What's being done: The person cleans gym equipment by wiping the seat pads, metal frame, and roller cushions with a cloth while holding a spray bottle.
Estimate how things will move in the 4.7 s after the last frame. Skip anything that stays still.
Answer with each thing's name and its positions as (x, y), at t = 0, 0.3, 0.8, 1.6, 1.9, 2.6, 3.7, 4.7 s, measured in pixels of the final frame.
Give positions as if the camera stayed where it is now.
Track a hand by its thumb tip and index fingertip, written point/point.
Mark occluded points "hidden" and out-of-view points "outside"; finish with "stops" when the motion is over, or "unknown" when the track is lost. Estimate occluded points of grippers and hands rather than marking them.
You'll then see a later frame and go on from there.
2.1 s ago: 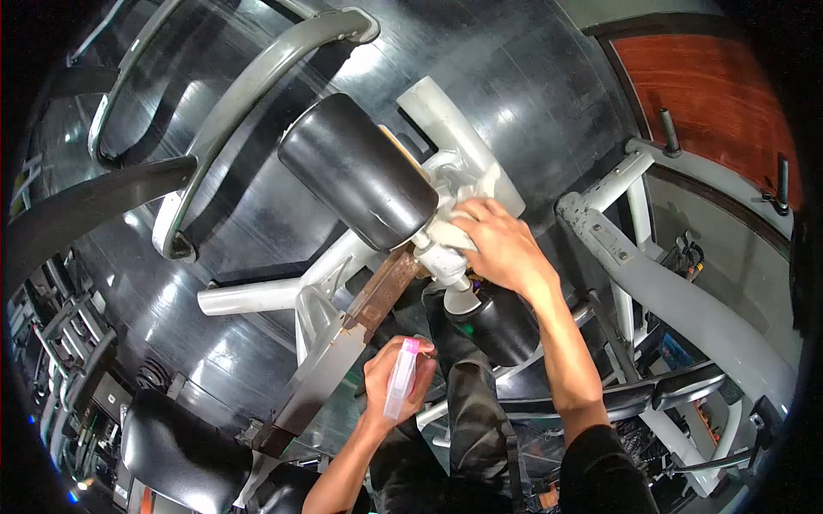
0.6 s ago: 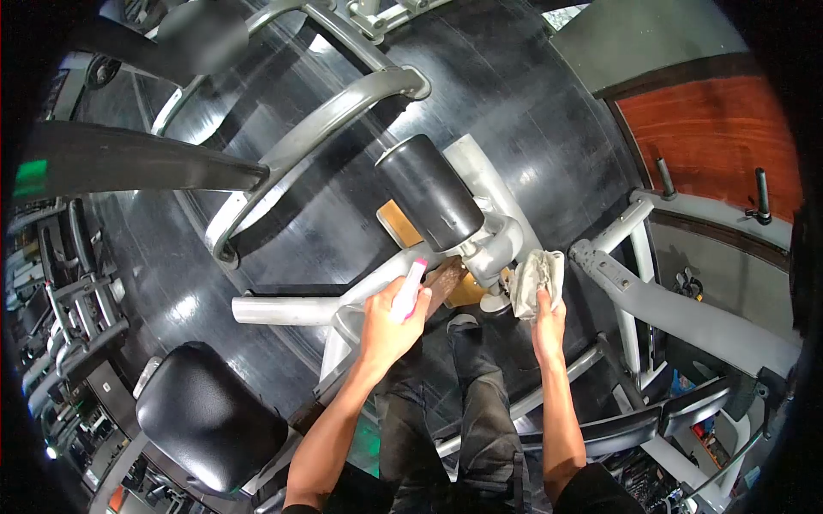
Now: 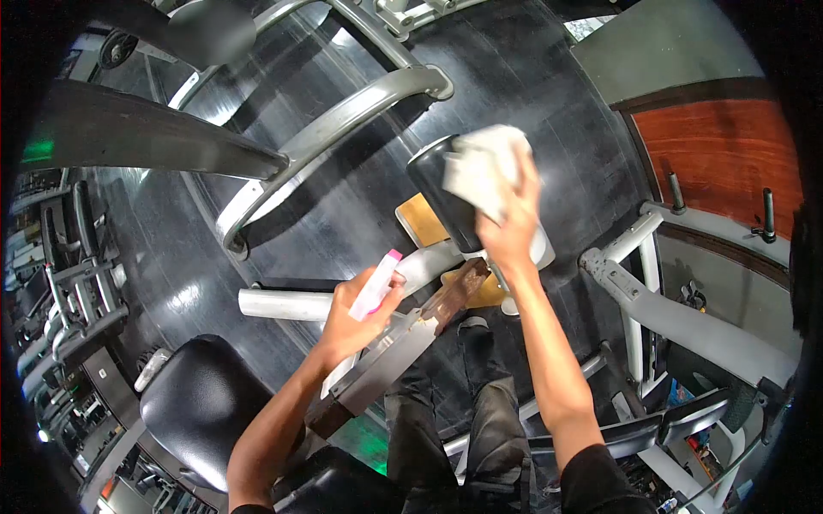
spray bottle with pink nozzle: (375, 287) (366, 283) (370, 270) (366, 270) (352, 263) (329, 261) (359, 270) (356, 268)
white cleaning cloth: (485, 171) (437, 167) (511, 194) (472, 140) (474, 198) (468, 183) (538, 198) (493, 192)
left hand: (401, 289)/(399, 278) (389, 281)/(390, 271) (389, 266)/(389, 256) (388, 263)/(388, 256) (378, 252)/(379, 250) (353, 241)/(353, 243) (377, 257)/(374, 257) (376, 254)/(374, 256)
right hand: (489, 193)/(487, 153) (451, 194)/(427, 165) (514, 220)/(513, 182) (477, 161)/(471, 132) (487, 233)/(473, 187) (478, 220)/(463, 175) (539, 219)/(541, 184) (490, 214)/(497, 184)

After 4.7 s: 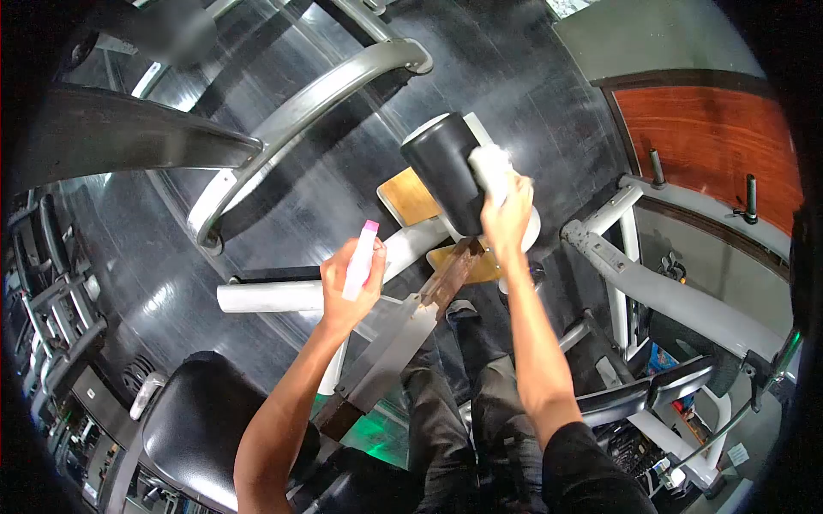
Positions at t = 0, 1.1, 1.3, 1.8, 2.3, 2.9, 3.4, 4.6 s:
white cleaning cloth: (492, 172) (491, 211) (480, 163) (489, 134) (467, 186) (432, 128) (522, 172) (459, 142)
left hand: (381, 245)/(378, 247) (380, 244)/(378, 246) (382, 244)/(379, 245) (388, 251)/(386, 251) (392, 252)/(387, 253) (392, 253)/(388, 254) (392, 252)/(389, 250) (396, 259)/(393, 259)
right hand: (490, 195)/(497, 164) (509, 211)/(508, 174) (502, 163)/(504, 133) (481, 154)/(503, 118) (480, 221)/(462, 186) (438, 167)/(429, 128) (508, 197)/(525, 168) (458, 179)/(455, 141)

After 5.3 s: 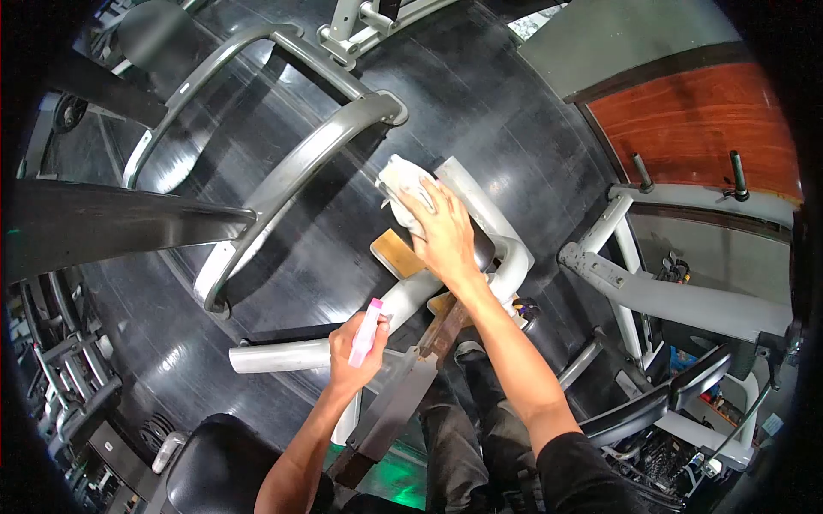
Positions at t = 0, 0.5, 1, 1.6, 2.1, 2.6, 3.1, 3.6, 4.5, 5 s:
white cleaning cloth: (405, 190) (502, 199) (437, 220) (443, 204) (487, 224) (459, 238) (444, 242) (406, 180) (475, 162) (499, 238)
right hand: (418, 228)/(403, 191) (492, 226)/(505, 189) (455, 254)/(435, 224) (449, 236)/(445, 204) (485, 213)/(487, 204) (462, 266)/(451, 233) (459, 276)/(432, 250) (411, 203)/(397, 174) (461, 181)/(473, 146) (505, 241)/(505, 234)

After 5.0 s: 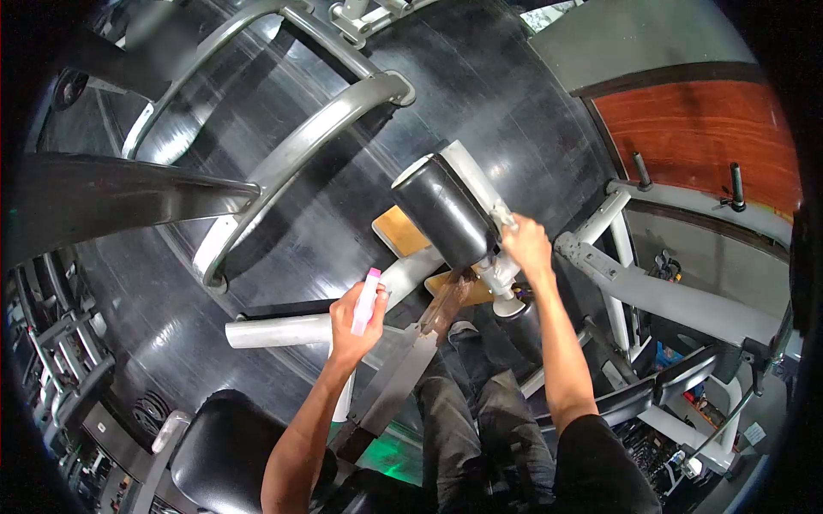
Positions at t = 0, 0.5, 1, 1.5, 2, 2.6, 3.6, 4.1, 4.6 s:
white cleaning cloth: (504, 224) (487, 202) (452, 175) (472, 146) (513, 221) (485, 213) (446, 182) (471, 246) (433, 165)
right hand: (509, 226)/(510, 219) (487, 212)/(487, 195) (459, 206)/(447, 177) (468, 168)/(474, 144) (517, 219)/(520, 208) (496, 236)/(487, 211) (445, 206)/(437, 177) (489, 274)/(469, 251) (442, 178)/(430, 150)

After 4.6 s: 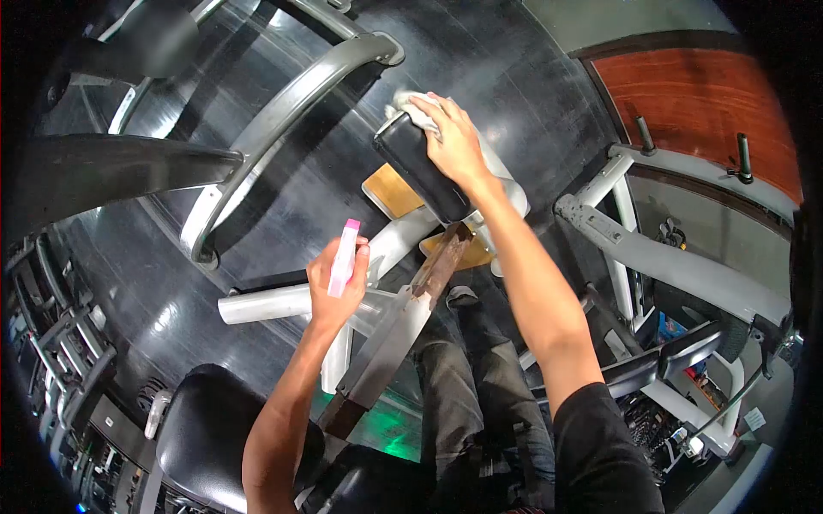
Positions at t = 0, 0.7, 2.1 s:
white cleaning cloth: (417, 111) (462, 83) (507, 188)
right hand: (427, 124)/(412, 94) (462, 110)/(461, 80) (523, 196)/(510, 181)

